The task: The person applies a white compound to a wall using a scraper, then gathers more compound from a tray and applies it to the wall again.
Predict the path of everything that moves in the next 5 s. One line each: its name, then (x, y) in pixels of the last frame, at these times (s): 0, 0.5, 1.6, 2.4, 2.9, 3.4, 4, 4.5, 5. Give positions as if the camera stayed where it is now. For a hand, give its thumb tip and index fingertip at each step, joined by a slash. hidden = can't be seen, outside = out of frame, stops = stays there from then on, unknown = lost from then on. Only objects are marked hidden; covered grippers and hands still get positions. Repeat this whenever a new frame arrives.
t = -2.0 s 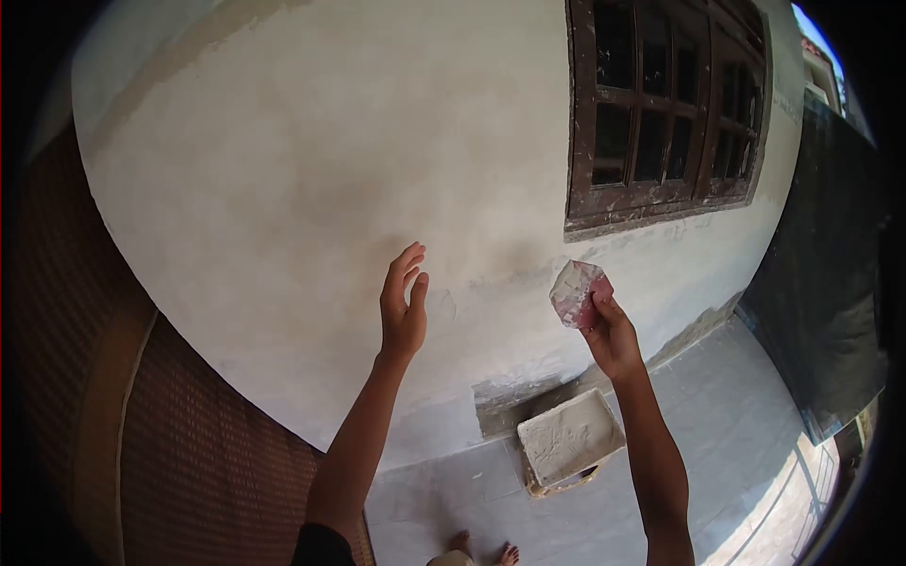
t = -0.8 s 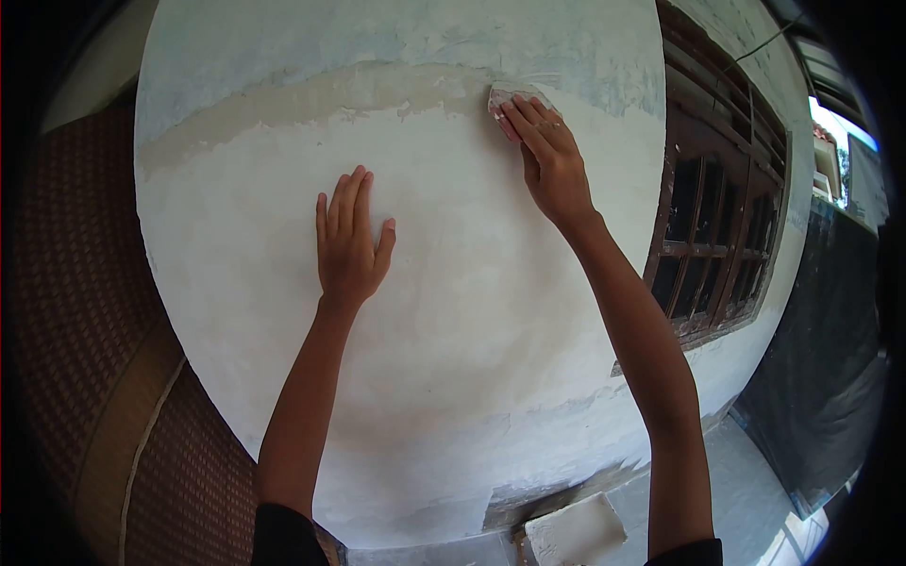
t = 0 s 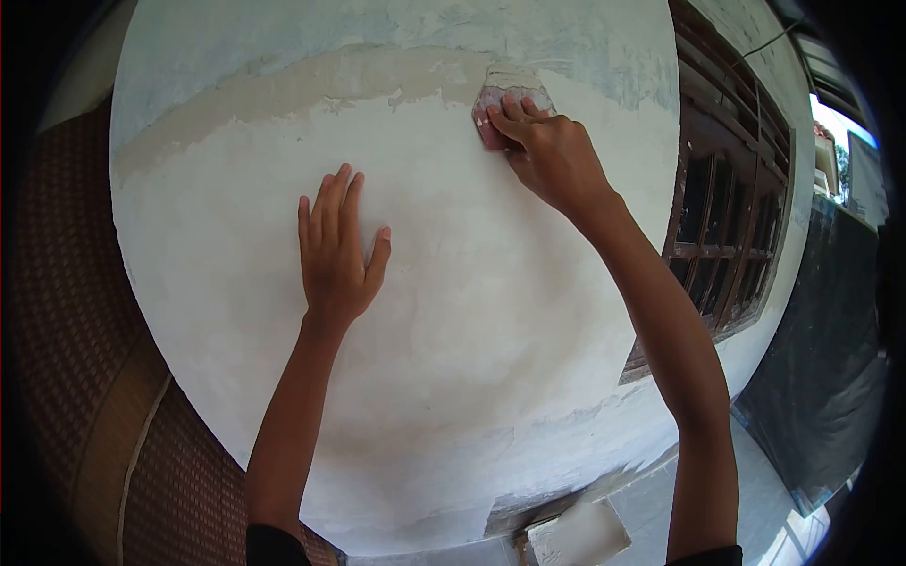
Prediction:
red plastic scraper: (511, 115) (515, 141) (535, 57) (567, 55) (525, 65) (552, 46) (549, 46) (525, 67) (574, 70)
right hand: (519, 140)/(497, 110) (535, 164)/(502, 145) (536, 42)/(550, 20) (560, 42)/(581, 27) (530, 49)/(545, 28) (548, 33)/(565, 18) (542, 33)/(560, 19) (537, 50)/(557, 32) (571, 56)/(598, 48)

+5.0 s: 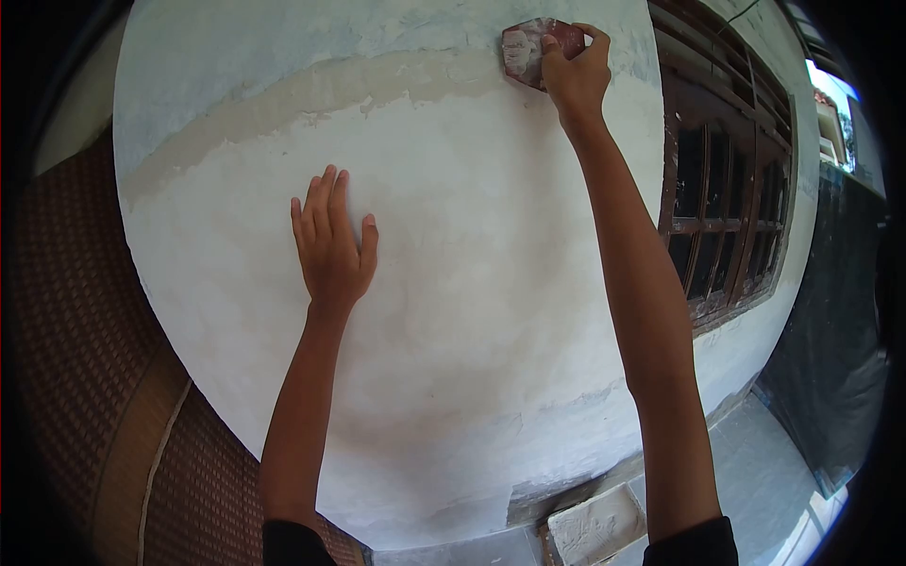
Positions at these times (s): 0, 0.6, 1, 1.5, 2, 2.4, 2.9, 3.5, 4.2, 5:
red plastic scraper: (539, 54) (552, 70) (555, 66) (491, 72) (547, 71) (560, 75) (506, 65) (541, 55) (519, 50) (509, 79)
right hand: (533, 40)/(561, 28) (548, 59)/(575, 46) (550, 54)/(579, 43) (506, 55)/(535, 41) (541, 56)/(570, 46) (551, 59)/(582, 49) (522, 50)/(553, 39) (544, 43)/(577, 32) (517, 39)/(548, 26) (517, 63)/(548, 46)

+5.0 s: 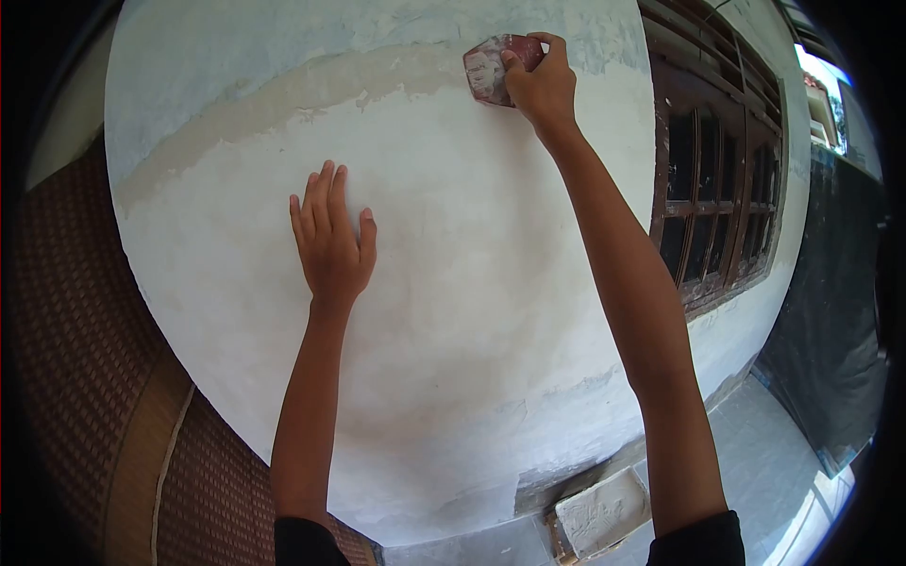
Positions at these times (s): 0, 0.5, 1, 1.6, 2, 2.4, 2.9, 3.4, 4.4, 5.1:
red plastic scraper: (501, 69) (530, 57) (543, 70) (538, 70) (551, 61) (525, 59) (510, 64) (534, 54) (643, 219) (652, 491)
right hand: (509, 54)/(539, 37) (528, 50)/(558, 38) (539, 58)/(568, 45) (535, 59)/(564, 40) (547, 47)/(576, 37) (536, 46)/(566, 35) (513, 49)/(542, 36) (524, 38)/(556, 30) (651, 208)/(651, 200) (663, 486)/(661, 484)

